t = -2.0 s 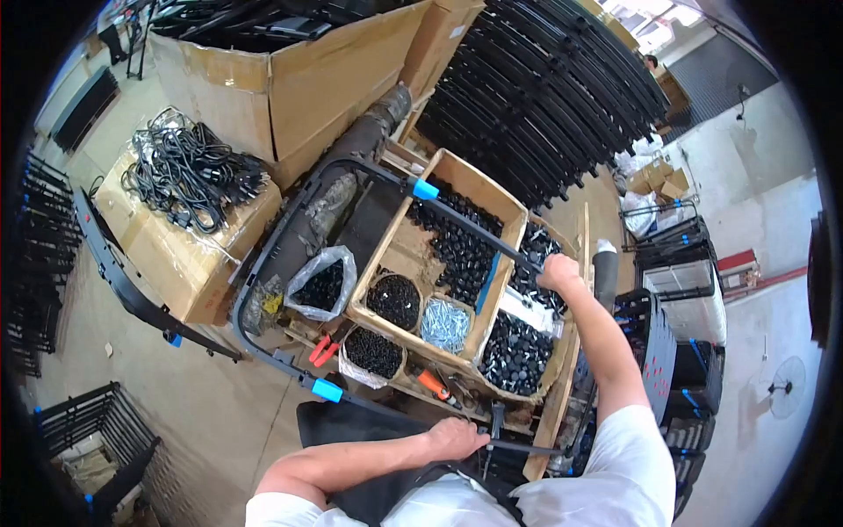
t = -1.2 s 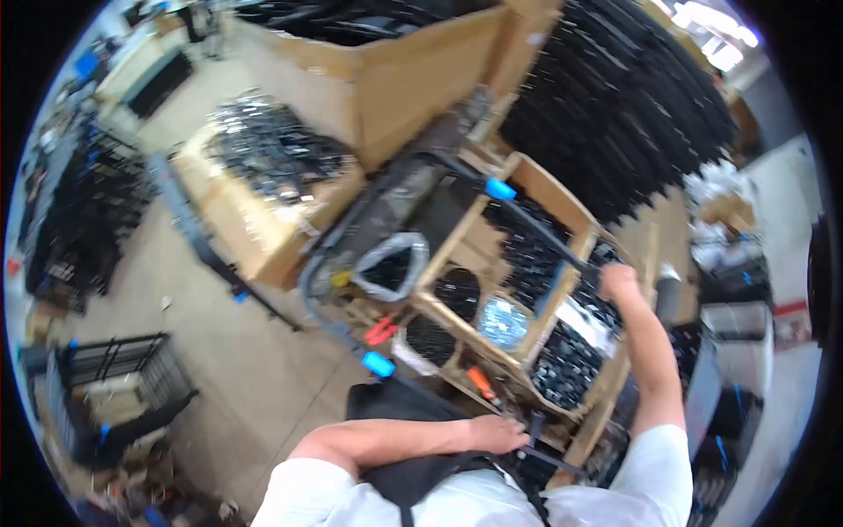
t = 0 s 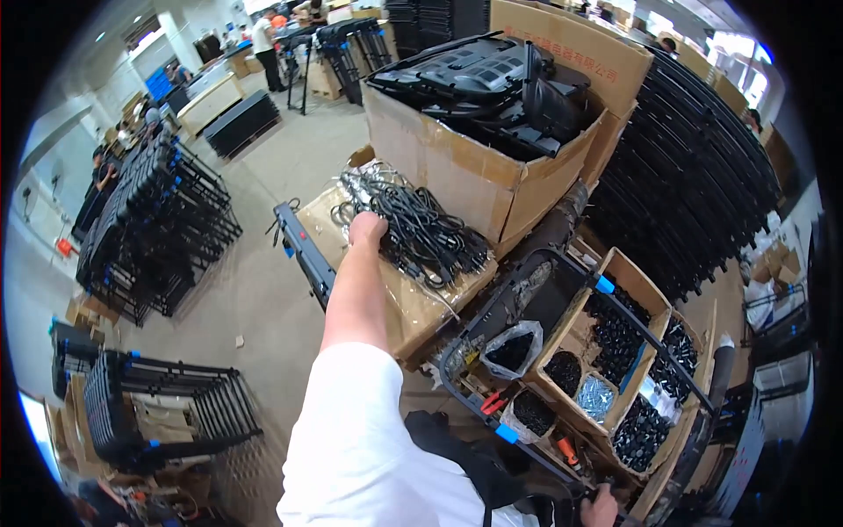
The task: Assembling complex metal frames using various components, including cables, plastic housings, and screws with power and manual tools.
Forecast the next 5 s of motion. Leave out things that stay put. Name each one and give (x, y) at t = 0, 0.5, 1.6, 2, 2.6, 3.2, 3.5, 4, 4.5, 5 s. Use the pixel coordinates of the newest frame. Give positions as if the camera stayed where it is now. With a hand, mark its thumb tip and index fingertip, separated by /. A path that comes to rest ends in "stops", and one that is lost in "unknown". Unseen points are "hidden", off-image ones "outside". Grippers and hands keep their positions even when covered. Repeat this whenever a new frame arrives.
black power cord: (373, 219) (336, 163) (528, 407) (529, 411) (510, 479) (539, 522) (510, 524) (463, 505) (451, 445) (444, 438)
left hand: (381, 224)/(376, 229) (329, 140)/(335, 146) (514, 428)/(517, 421) (516, 431)/(511, 425) (488, 473)/(484, 461) (544, 468)/(558, 459) (520, 490)/(534, 481) (478, 476)/(488, 473) (449, 404)/(455, 409) (452, 397)/(454, 408)
right hand: (584, 499)/(600, 489) (584, 507)/(605, 502) (593, 507)/(593, 509) (583, 487)/(594, 490) (564, 434)/(550, 431) (533, 520)/(523, 513) (504, 524)/(493, 518) (459, 513)/(445, 514) (449, 454)/(436, 454) (442, 446)/(429, 448)

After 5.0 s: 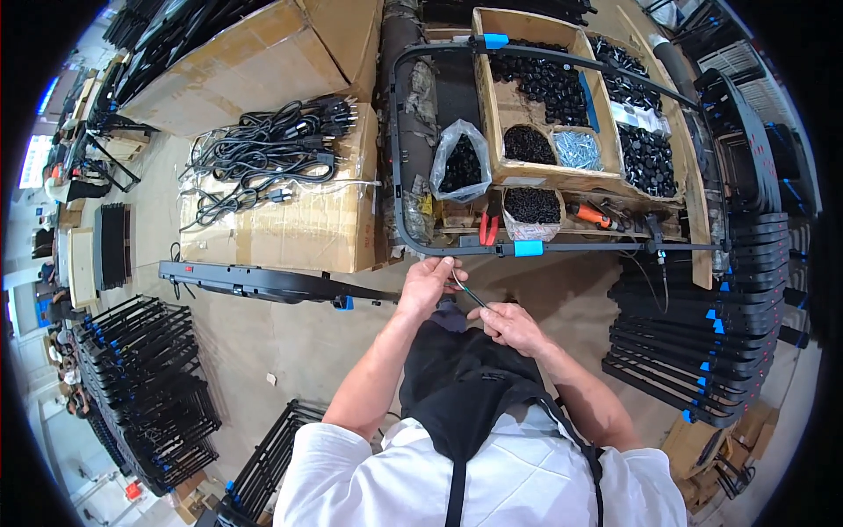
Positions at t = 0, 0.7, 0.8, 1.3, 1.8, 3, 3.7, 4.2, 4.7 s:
black power cord: (478, 302) (471, 301) (471, 296) (461, 303) (449, 294) (442, 244) (453, 244) stops
left hand: (451, 259)/(462, 266) (452, 268)/(460, 271) (444, 273)/(441, 267) (467, 329)/(469, 327) (444, 316)/(456, 319) (449, 267)/(456, 270) (457, 262)/(465, 268) stops
right hand: (483, 311)/(474, 321) (473, 316)/(463, 325) (472, 307)/(459, 315) (454, 292)/(455, 299) (465, 196)/(466, 210) (412, 194)/(428, 202) (477, 175)/(476, 175) (470, 176)/(467, 171) (467, 168)/(466, 166)

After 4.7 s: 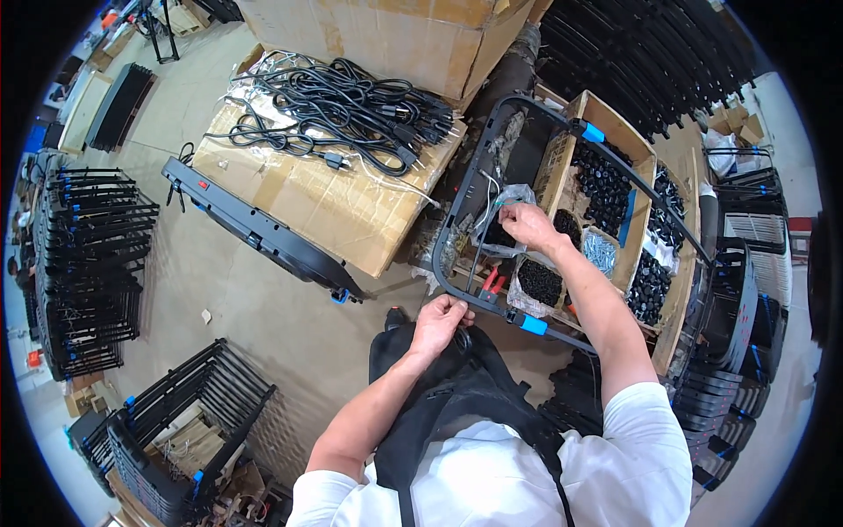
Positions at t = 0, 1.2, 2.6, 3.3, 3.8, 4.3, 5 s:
black power cord: (468, 290) (469, 287) (452, 315) (444, 318) (453, 314) (448, 314) (445, 313)
small black cord clip: (504, 220) (489, 235) (490, 344) (454, 306) (459, 308) (450, 313) (447, 311)
left hand: (464, 303)/(466, 310) (463, 303)/(465, 311) (458, 299)/(457, 304) (456, 298)/(455, 301) (450, 315)/(450, 318) stops
right hand: (506, 223)/(505, 220) (487, 243)/(496, 239) (498, 345)/(496, 340) (463, 304)/(455, 296) (467, 316)/(461, 301) (460, 316)/(458, 309) (457, 317)/(452, 310)

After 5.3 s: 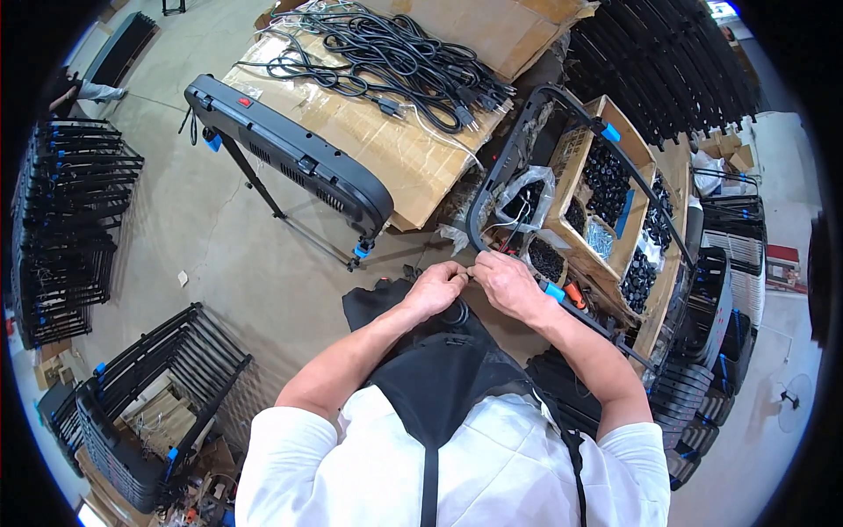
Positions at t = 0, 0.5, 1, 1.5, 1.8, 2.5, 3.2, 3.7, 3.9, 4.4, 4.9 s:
black power cord: (468, 277) (462, 283) (461, 281) (472, 285) (473, 281) (474, 287) (480, 303) (467, 286) (464, 279) (476, 292) (476, 292)
small black cord clip: (469, 274) (463, 279) (456, 283) (469, 284) (470, 282) (471, 283) (486, 268) (486, 267) (488, 261) hidden hidden
red-handled pliers: (510, 251) (510, 251) (510, 251) (506, 260) (494, 307) (485, 316) (495, 312) (479, 300) (476, 296) (486, 323) (500, 268)
left hand: (465, 278)/(463, 281) (457, 284)/(456, 287) (457, 289)/(454, 288) (467, 292)/(467, 291) (471, 285)/(471, 285) (467, 284)/(467, 285) (499, 235)/(481, 228) (508, 241)/(490, 237) (508, 236)/(491, 233) (506, 240)/(490, 236) (524, 242)/(521, 225)
right hand: (483, 280)/(479, 276) (474, 288)/(470, 279) (482, 289)/(496, 279) (492, 265)/(491, 272) (483, 316)/(488, 305) (470, 343)/(491, 302) (471, 336)/(494, 292) (448, 318)/(488, 285) (459, 320)/(497, 287) (466, 341)/(468, 328) (502, 264)/(505, 259)

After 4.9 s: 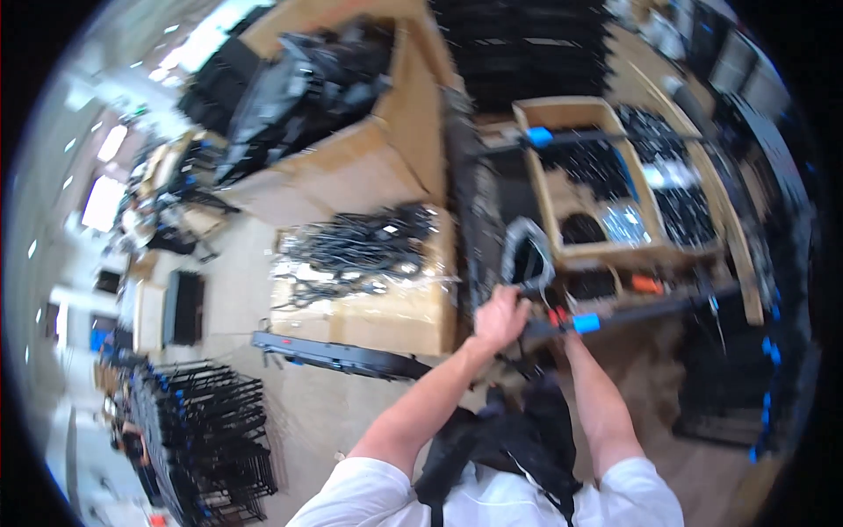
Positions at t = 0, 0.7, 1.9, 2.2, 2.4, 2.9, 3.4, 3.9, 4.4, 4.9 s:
black metal frame with blue clips: (630, 314) (611, 307) stops
red-handled pliers: (557, 315) (540, 311) stops
black vented plastic housing: (323, 66) (320, 53) (484, 243) (479, 249) (474, 249) (474, 241) stops
handful of black screws: hidden hidden hidden hidden hidden hidden hidden (583, 289) (568, 291) (587, 342)
orange pneumatic screwdriver: (645, 283) (645, 283) (645, 283) (645, 283) (645, 283) (645, 283) (645, 283) (645, 283) (645, 283) (627, 283)
left hand: (524, 301)/(515, 289) (312, 63)/(317, 70) (479, 311)/(460, 300) (479, 315)/(459, 300) (466, 316)/(447, 302) (579, 380)/(581, 379) (574, 332)/(580, 336) (563, 305)/(571, 303) (553, 289)/(565, 283) (593, 325)/(598, 331)
right hand: (558, 310)/(560, 303) (565, 350)/(567, 347) (508, 286)/(515, 282) (505, 289)/(511, 283) (513, 284)/(521, 270) (590, 305)/(591, 295) (575, 293)/(575, 286) (584, 285)/(581, 283) (584, 290)/(579, 282) (613, 275)/(607, 284)

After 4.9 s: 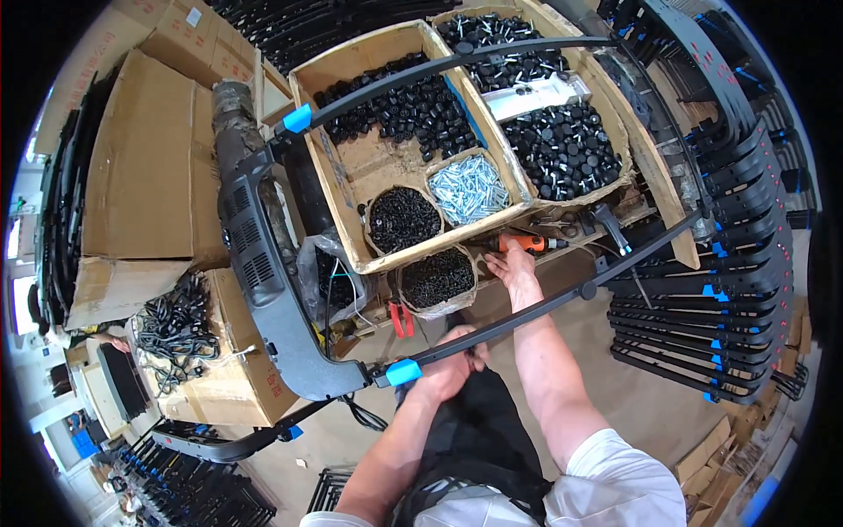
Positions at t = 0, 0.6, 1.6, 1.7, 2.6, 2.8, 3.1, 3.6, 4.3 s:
handful of black screws: (461, 358) (433, 400) (282, 319) (283, 318) (291, 338) hidden hidden hidden hidden
orange pneumatic screwdriver: (524, 242) (558, 338) (234, 327) (232, 326) (214, 301) (209, 300) (203, 302) (206, 281) (207, 286)
left hand: (466, 334)/(476, 339) (436, 390)/(448, 389) (267, 302)/(273, 302) (267, 301)/(273, 301) (273, 324)/(284, 316) (279, 362)/(293, 356) (294, 348)/(288, 346) stops
right hand: (505, 233)/(499, 242) (539, 342)/(542, 323) (254, 340)/(228, 295) (252, 339)/(226, 294) (230, 320)/(210, 274) (225, 317)/(205, 273) (220, 318)/(200, 279) (221, 300)/(204, 262) (223, 304)/(205, 269)

